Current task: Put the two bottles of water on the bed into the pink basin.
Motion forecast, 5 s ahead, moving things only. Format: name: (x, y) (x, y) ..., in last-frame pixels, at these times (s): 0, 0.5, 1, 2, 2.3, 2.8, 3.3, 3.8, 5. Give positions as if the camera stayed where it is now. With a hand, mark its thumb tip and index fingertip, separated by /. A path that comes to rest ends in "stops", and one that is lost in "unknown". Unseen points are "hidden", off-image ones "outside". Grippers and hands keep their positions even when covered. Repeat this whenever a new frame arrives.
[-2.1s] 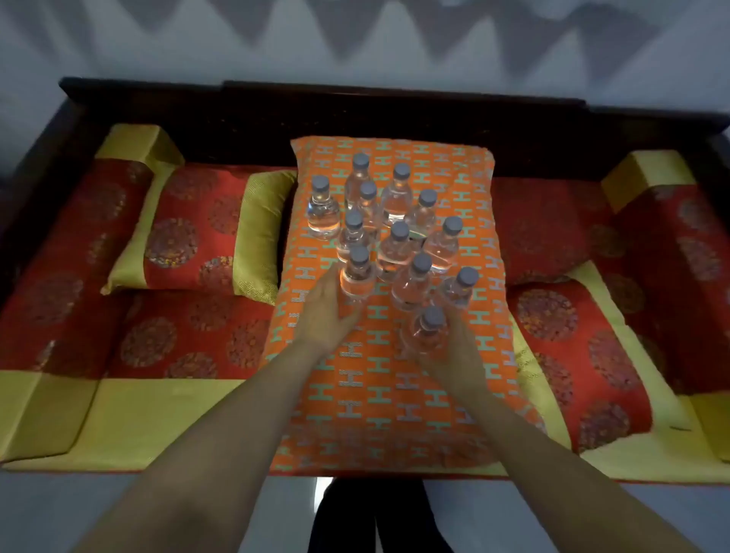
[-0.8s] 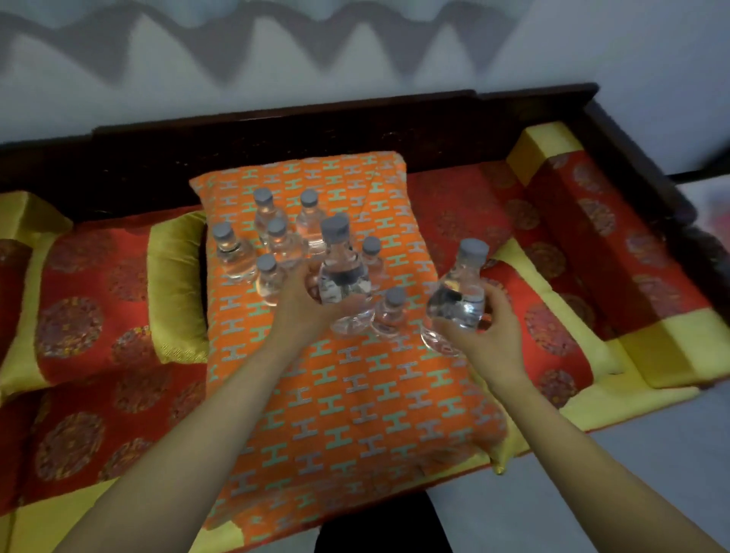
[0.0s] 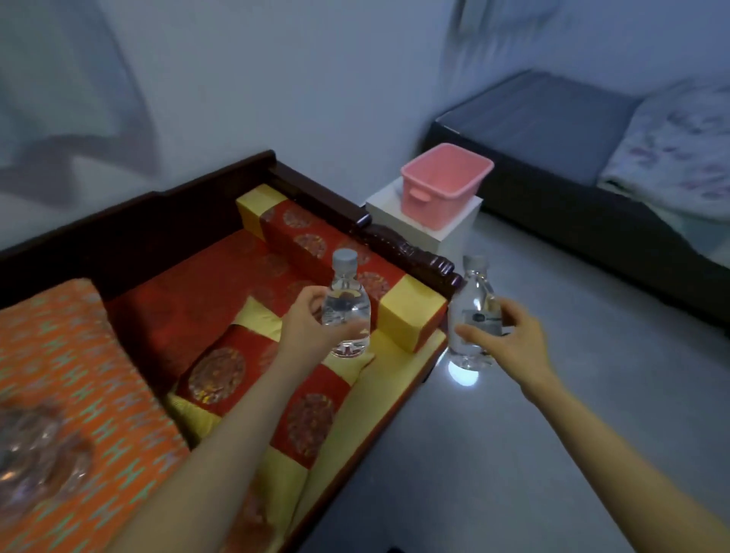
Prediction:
clear water bottle with grey cap: (346, 304) (475, 218) (510, 152) (497, 111) (471, 112) (443, 162) (436, 165) (437, 158) (460, 127)
clear water bottle with grey cap: (474, 314) (564, 241) (572, 169) (532, 101) (496, 102) (453, 160) (447, 164) (448, 155) (467, 122)
left hand: (366, 329)/(338, 299) (472, 245)/(441, 228) (502, 180)/(479, 168) (487, 138)/(467, 132) (465, 137)/(448, 134) (446, 180)/(430, 177) (439, 182)/(425, 177) (437, 176)/(430, 171) (426, 115)/(411, 111)
right hand: (457, 331)/(477, 307) (540, 260)/(559, 248) (550, 188)/(565, 179) (516, 125)/(518, 117) (484, 127)/(486, 116) (452, 177)/(449, 169) (444, 179)/(442, 172) (446, 163)/(445, 163) (440, 101)/(433, 97)

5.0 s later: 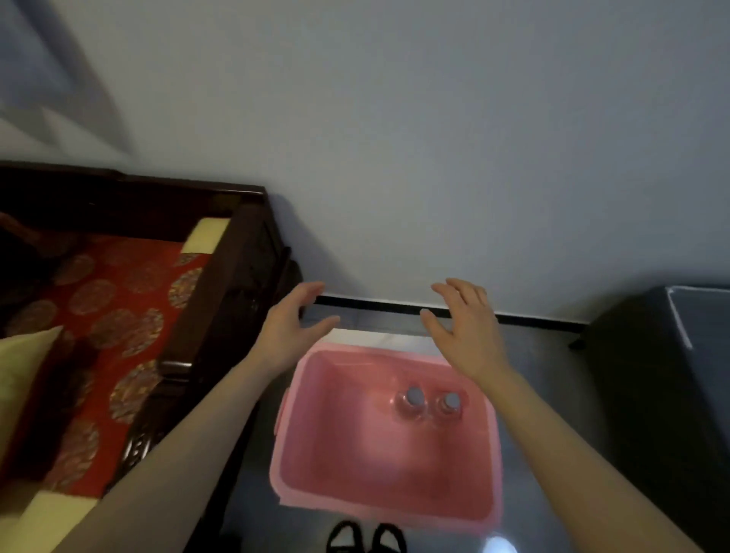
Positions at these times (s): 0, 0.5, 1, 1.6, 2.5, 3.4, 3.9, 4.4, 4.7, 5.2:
left hand: (337, 319)/(324, 287) outside unknown
right hand: (426, 312)/(435, 288) (75, 402)/(94, 347) outside outside outside outside outside outside outside outside

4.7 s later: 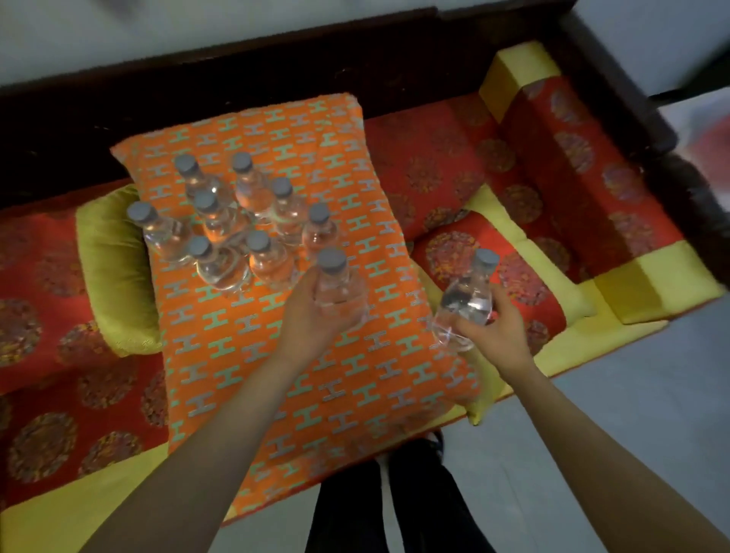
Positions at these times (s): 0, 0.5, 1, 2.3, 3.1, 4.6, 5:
clear water bottle with grey cap: (339, 290) (582, 290) outside outside outside outside outside
clear water bottle with grey cap: (467, 301) outside outside outside outside outside outside
left hand: (358, 307)/(345, 278) (596, 317)/(566, 267) outside outside outside outside outside
right hand: (444, 316)/(463, 289) (699, 354)/outside outside outside outside outside outside

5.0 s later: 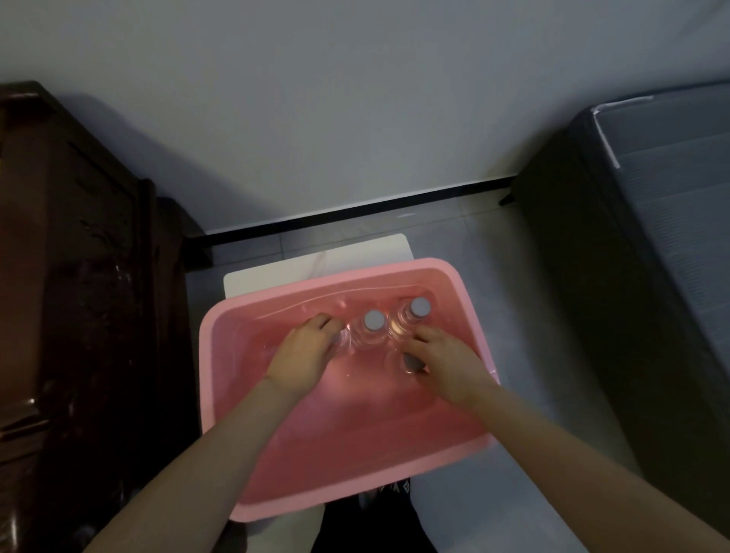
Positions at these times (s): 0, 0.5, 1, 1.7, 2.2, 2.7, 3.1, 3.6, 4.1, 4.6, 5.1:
clear water bottle with grey cap: (411, 360) (414, 358) (425, 348) stops
left hand: (335, 345)/(341, 329) (340, 343)/(344, 318) (293, 311)/(262, 248) unknown
right hand: (418, 368)/(403, 350) (423, 357)/(406, 320) (408, 287)/(409, 237) outside unknown

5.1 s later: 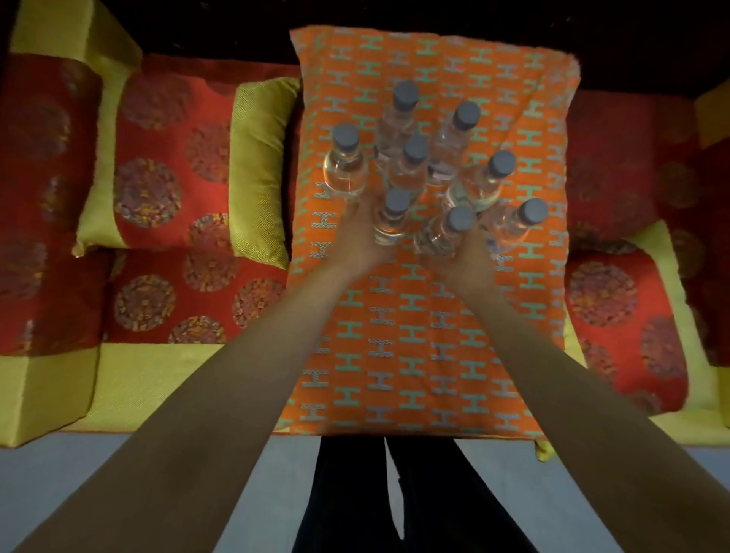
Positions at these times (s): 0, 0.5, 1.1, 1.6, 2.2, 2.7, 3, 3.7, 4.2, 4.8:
clear water bottle with grey cap: (390, 218) (390, 219) (517, 246) outside outside outside outside outside outside outside
clear water bottle with grey cap: (444, 233) (447, 236) (625, 313) outside outside outside outside outside outside outside
left hand: (412, 235)/(389, 193) (408, 243)/(391, 196) (535, 289)/(527, 231) outside outside outside outside outside outside outside
right hand: (417, 252)/(442, 219) (422, 249)/(441, 226) (586, 319)/(635, 300) outside outside outside outside outside outside outside

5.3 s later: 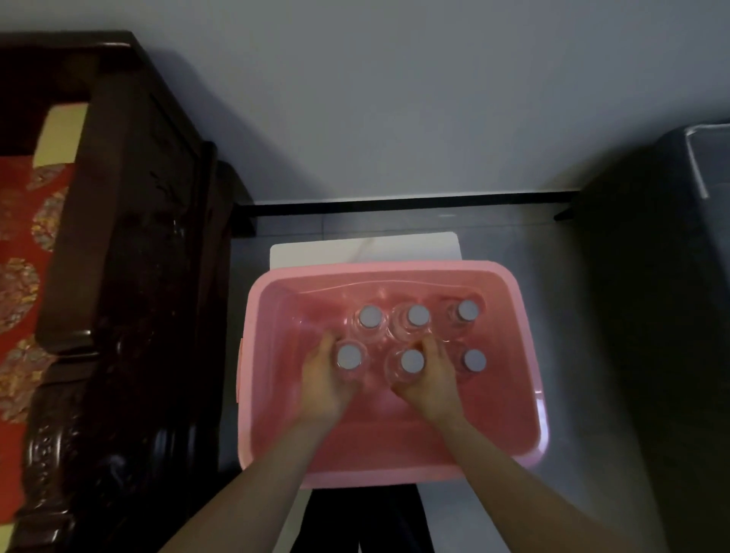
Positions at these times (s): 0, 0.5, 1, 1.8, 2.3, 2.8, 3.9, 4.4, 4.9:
clear water bottle with grey cap: (348, 361) (338, 354) (340, 351) (329, 325) (326, 328) (326, 328) hidden hidden hidden
clear water bottle with grey cap: (406, 365) (406, 367) (399, 365) (410, 364) (422, 376) (422, 376) hidden hidden hidden
left hand: (363, 372)/(350, 345) (354, 377)/(341, 337) (339, 361)/(341, 343) (336, 334)/(338, 307) (259, 267)/(238, 227) outside unknown
right hand: (397, 382)/(408, 346) (395, 377)/(408, 346) (421, 373)/(399, 354) (409, 368)/(407, 344) (404, 247)/(405, 222) outside unknown

